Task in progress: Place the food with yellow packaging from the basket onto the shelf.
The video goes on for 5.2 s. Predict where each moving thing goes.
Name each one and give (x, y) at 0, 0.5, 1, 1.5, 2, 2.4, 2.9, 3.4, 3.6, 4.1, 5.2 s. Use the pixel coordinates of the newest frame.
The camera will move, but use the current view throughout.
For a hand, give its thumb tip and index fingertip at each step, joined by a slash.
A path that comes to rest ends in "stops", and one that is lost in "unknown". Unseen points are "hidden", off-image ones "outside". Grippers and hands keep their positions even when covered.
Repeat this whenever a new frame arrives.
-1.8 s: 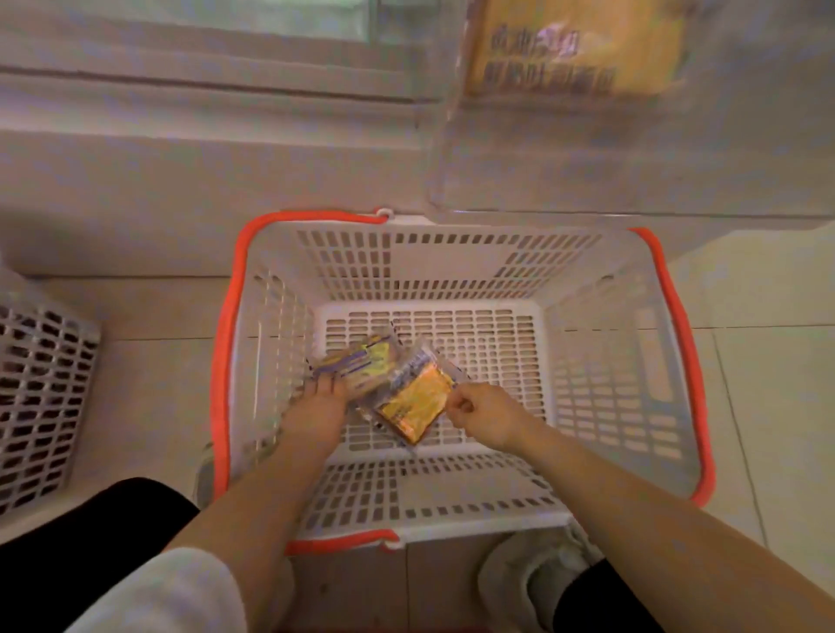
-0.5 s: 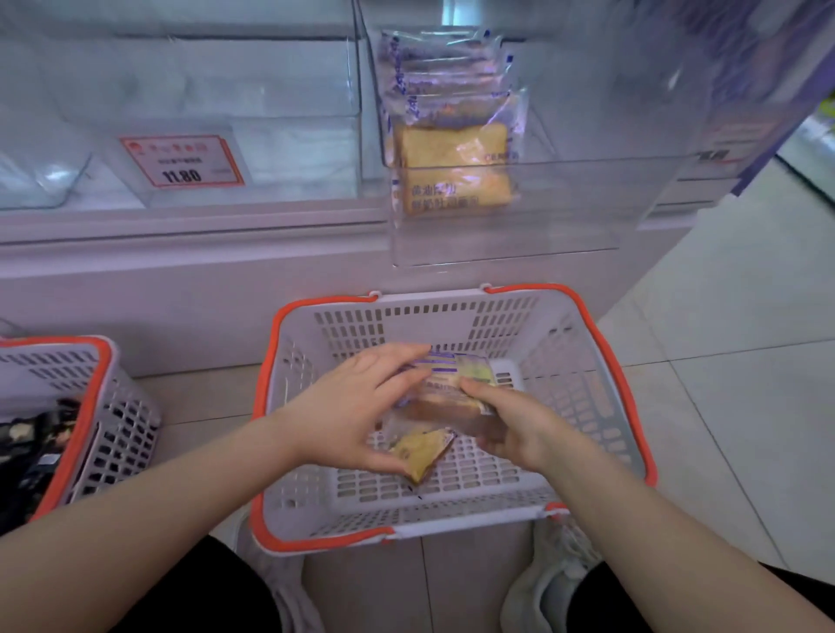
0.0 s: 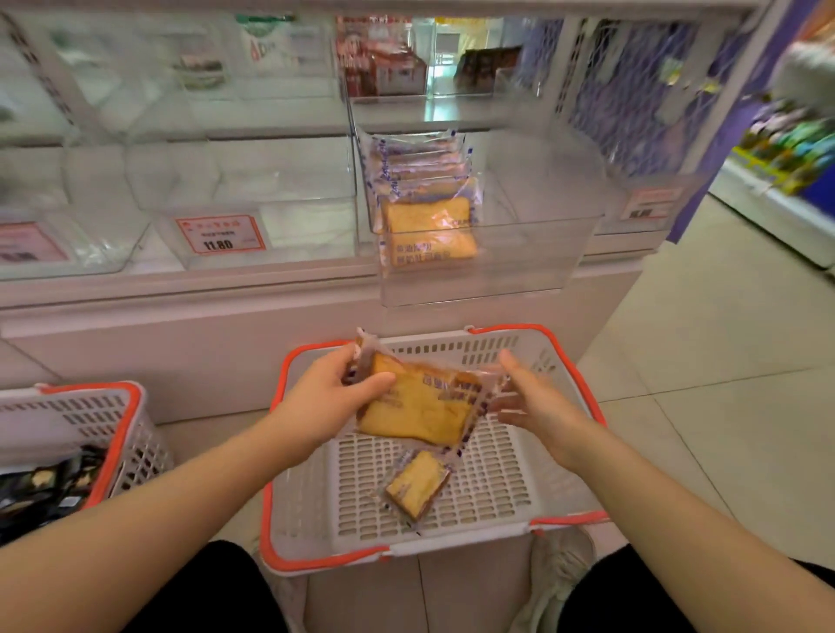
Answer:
yellow toast packet: (420, 401) (436, 371) (422, 349) (421, 261) (456, 170) (455, 192) (431, 243) (428, 236) stops
yellow toast packet: (417, 483) (417, 483) (417, 483) (417, 483) (417, 483) (417, 483) (417, 483) (417, 483) (417, 483) (417, 483) (438, 431)
left hand: (391, 376)/(388, 372) (379, 318)/(398, 332) (438, 322)/(411, 257) (413, 275)/(396, 220) (461, 155)/(438, 109) (459, 180)/(441, 149) (427, 234)/(428, 179) (406, 201)/(411, 174) (445, 164)/(436, 150) (417, 415)/(411, 415) (446, 463)/(413, 426)
right hand: (497, 350)/(478, 375) (508, 324)/(487, 355) (419, 356)/(414, 323) (473, 220)/(516, 175) (490, 155)/(489, 119) (482, 186)/(472, 165) (471, 259)/(477, 238) (465, 216)/(486, 220) (484, 164)/(487, 163) (456, 408)/(460, 412) (437, 438)/(436, 440)

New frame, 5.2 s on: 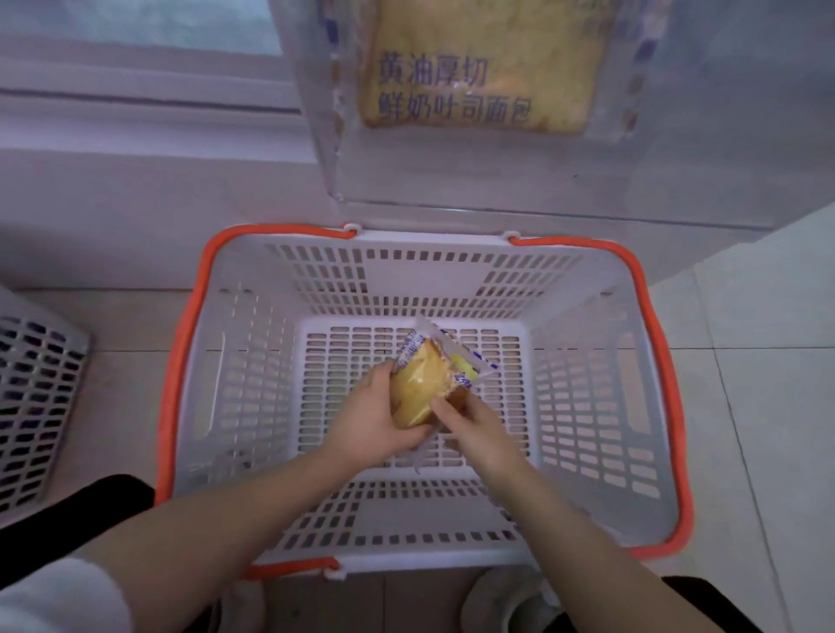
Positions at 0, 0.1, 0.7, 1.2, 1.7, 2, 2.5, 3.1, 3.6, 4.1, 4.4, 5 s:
yellow toast packet: (431, 378) (424, 380) outside hidden hidden hidden hidden outside (494, 55) (492, 79) (492, 79) outside
left hand: (433, 427)/(398, 362) (434, 425)/(393, 351) (399, 430)/(410, 383) (199, 227)/(198, 284) unknown
right hand: (426, 398)/(426, 396) (417, 396)/(423, 383) (435, 463)/(436, 458) (722, 371)/(828, 341) outside unknown

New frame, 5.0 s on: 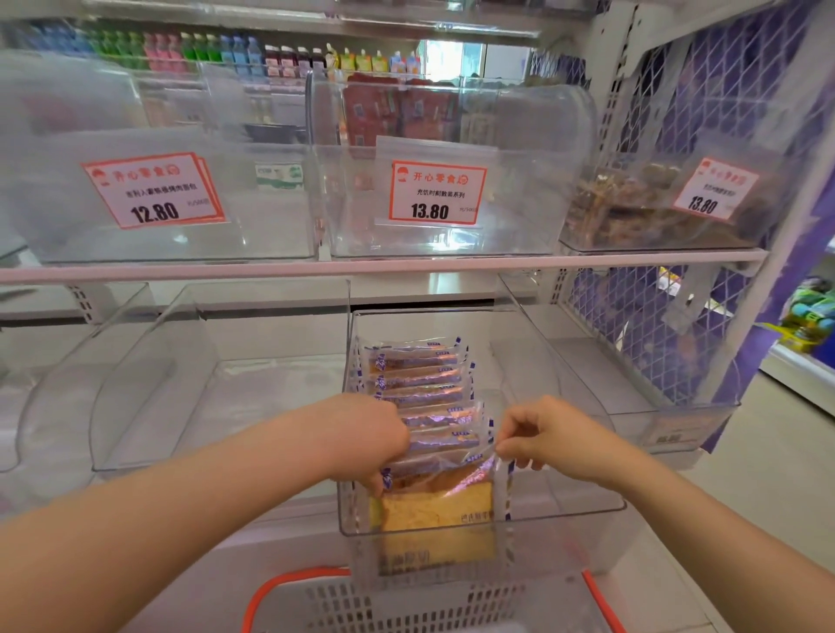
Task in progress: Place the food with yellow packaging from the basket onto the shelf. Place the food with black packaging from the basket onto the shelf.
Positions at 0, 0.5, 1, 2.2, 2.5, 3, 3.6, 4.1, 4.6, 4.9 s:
yellow toast packet: (437, 516) (427, 479) stops
white basket with orange handles (toast basket): (428, 607) (428, 607) (428, 607) (428, 607) (428, 607) (428, 607) outside outside outside outside
clear plastic bin without price tag: (476, 450) (476, 450) (476, 450) (473, 430) (457, 382) (455, 385) (448, 426) stops
left hand: (386, 487)/(375, 456) (382, 369)/(384, 366) (418, 379)/(417, 373) (396, 448)/(410, 437) (382, 415)/(397, 410) (381, 443)/(400, 427) outside outside outside outside
right hand: (496, 450)/(500, 455) (473, 360)/(464, 352) (469, 379)/(455, 371) (513, 455)/(509, 454) (486, 418)/(483, 420) (485, 429)/(478, 426) outside outside outside outside

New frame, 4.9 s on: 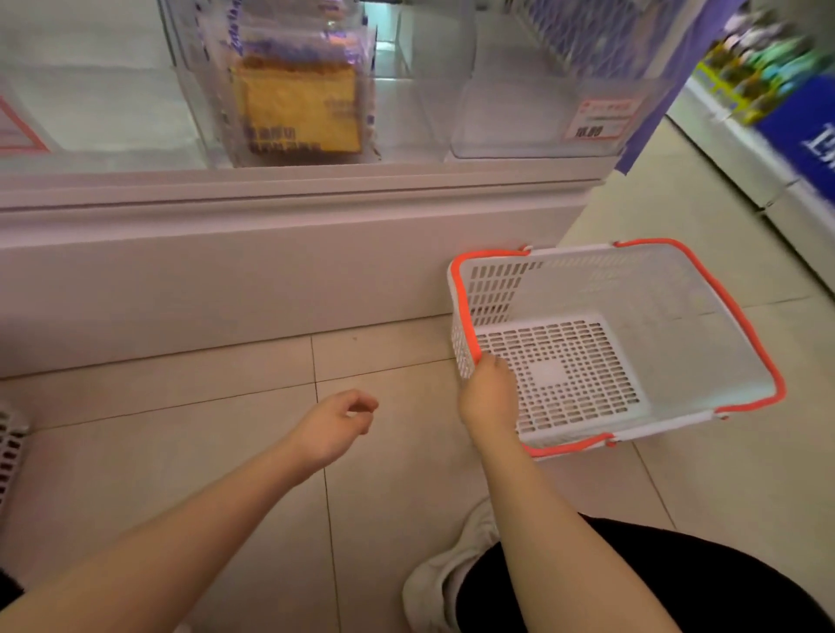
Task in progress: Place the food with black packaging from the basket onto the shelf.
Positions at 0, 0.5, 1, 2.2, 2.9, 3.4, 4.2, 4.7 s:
white basket with orange handles (toast basket): (603, 346) (562, 354) stops
white basket with orange handles (black snack basket): (10, 450) (10, 450) outside (152, 444) (229, 416) (260, 408) stops
clear plastic bin with 11.80 price tag: (91, 85) (91, 85) (91, 85) (91, 85) (91, 85) (91, 85) (85, 54) (75, 106)
left hand: (366, 414)/(379, 405) (74, 441)/(86, 420) outside (179, 489)/(194, 483) (189, 545)/(186, 535) (214, 460)/(217, 451) outside outside
right hand: (480, 379)/(485, 362) (49, 355)/(24, 352) outside (271, 436)/(257, 396) (286, 520)/(305, 511) (251, 438)/(253, 430) (127, 69)/(111, 64) (98, 118)/(72, 110)

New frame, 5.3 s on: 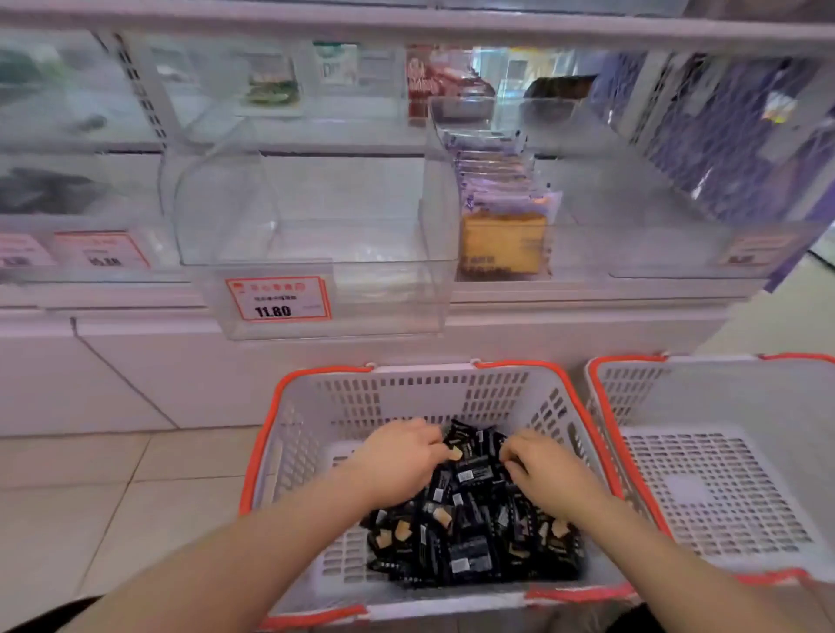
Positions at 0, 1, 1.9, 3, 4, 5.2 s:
bunch of black snack packets: hidden (474, 570) (458, 510) (422, 546) (446, 527) (451, 456)
left hand: (431, 453)/(441, 443) (474, 563)/(474, 530) (433, 486)/(453, 482) (439, 540)/(427, 524) (436, 480)/(449, 508) (434, 432)/(441, 404)
right hand: (503, 454)/(497, 455) (543, 541)/(543, 513) (493, 499)/(493, 488) (527, 530)/(537, 516) (442, 522)/(450, 505) (478, 443)/(472, 417)

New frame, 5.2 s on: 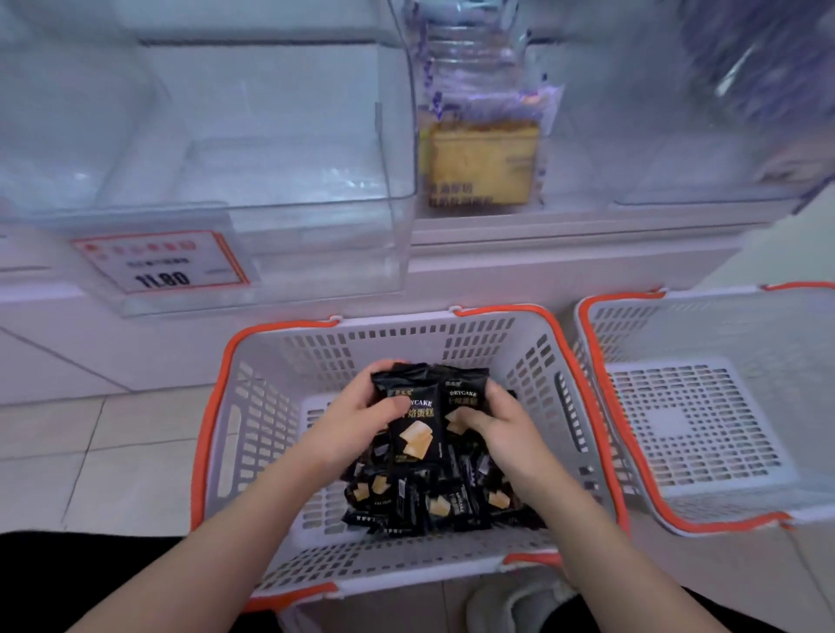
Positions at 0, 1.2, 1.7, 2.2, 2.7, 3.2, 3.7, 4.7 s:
bunch of black snack packets: (428, 411) (272, 125) (254, 160) (215, 143) (201, 134) (196, 145) (196, 145) hidden
black snack packet: hidden hidden hidden hidden hidden hidden (501, 436) (467, 444)
left hand: (402, 402)/(409, 370) outside (16, 54)/outside outside outside (358, 391)/(356, 381) (399, 473)/(399, 471) (396, 454)/(390, 457)
right hand: (454, 409)/(448, 378) (127, 99)/(147, 104) (152, 127)/(220, 108) (176, 165)/(150, 96) (139, 112)/(148, 73) (417, 393)/(419, 393) (500, 451)/(513, 443) (467, 444)/(452, 436)

